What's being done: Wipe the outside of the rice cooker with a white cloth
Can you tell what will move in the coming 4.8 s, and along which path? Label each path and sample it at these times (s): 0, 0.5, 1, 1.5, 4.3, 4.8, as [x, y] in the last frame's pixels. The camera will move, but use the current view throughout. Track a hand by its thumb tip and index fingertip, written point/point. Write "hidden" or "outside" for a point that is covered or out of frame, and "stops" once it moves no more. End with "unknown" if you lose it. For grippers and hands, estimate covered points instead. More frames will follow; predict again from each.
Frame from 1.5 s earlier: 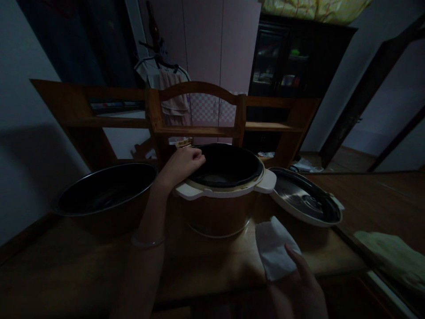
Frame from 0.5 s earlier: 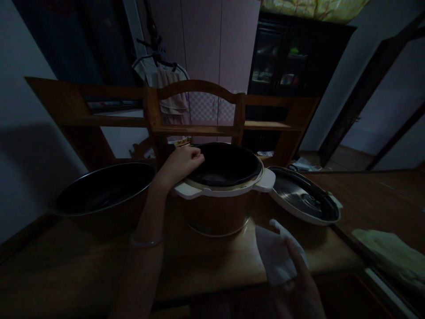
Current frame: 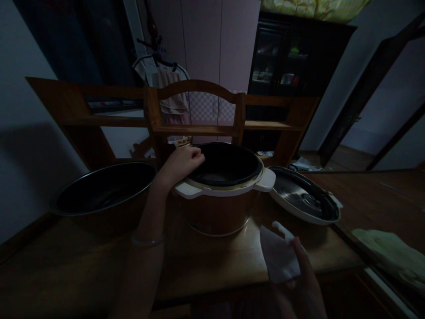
white cloth: [280, 253] [280, 252] [280, 250] [294, 224] hidden [247, 216]
right hand: [290, 235]/[271, 228] [286, 233]/[273, 229] [288, 235]/[276, 227] [277, 235]/[280, 225] unknown

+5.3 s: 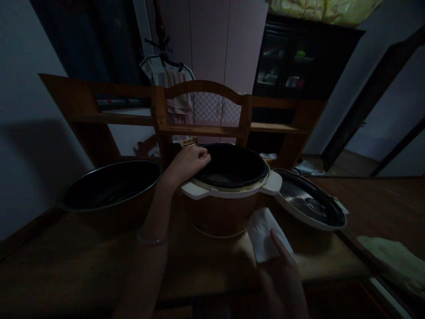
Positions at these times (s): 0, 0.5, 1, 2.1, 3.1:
white cloth: [262, 233] [272, 248] [273, 250] [267, 249] [267, 254]

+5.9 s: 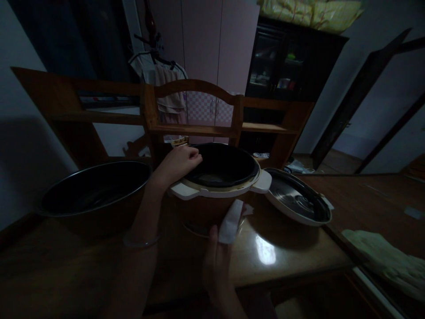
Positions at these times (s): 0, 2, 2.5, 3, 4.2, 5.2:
white cloth: hidden [240, 244] [267, 241] hidden [243, 222] [251, 218]

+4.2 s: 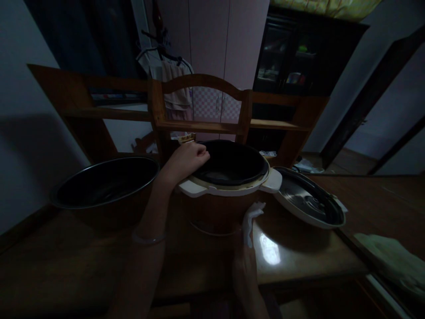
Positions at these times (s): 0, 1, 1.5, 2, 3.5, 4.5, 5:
white cloth: [251, 222] [258, 217] [240, 219] [260, 214] [253, 219] [255, 219] [248, 220]
right hand: [241, 230]/[255, 209] [247, 225]/[245, 211] [222, 236]/[235, 214] [255, 224]/[245, 213] [245, 234]/[253, 212] [244, 232]/[249, 211] [236, 240]/[244, 213]

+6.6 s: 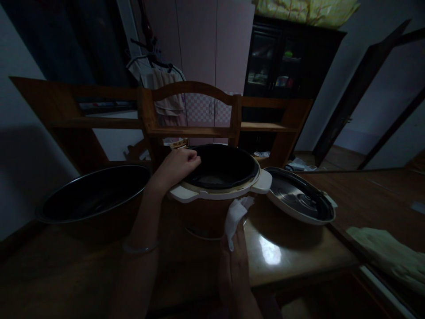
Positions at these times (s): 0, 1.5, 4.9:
white cloth: [236, 218] [233, 230] [243, 217]
right hand: [224, 242]/[231, 215] [220, 263]/[228, 239] [233, 234]/[237, 215]

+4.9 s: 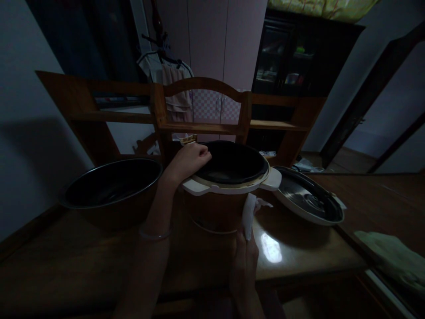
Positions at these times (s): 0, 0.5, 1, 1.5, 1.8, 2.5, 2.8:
white cloth: [251, 213] [252, 211] [247, 212] [243, 214] [252, 207] [259, 203] [253, 204]
right hand: [242, 229]/[245, 211] [242, 231]/[235, 212] unknown

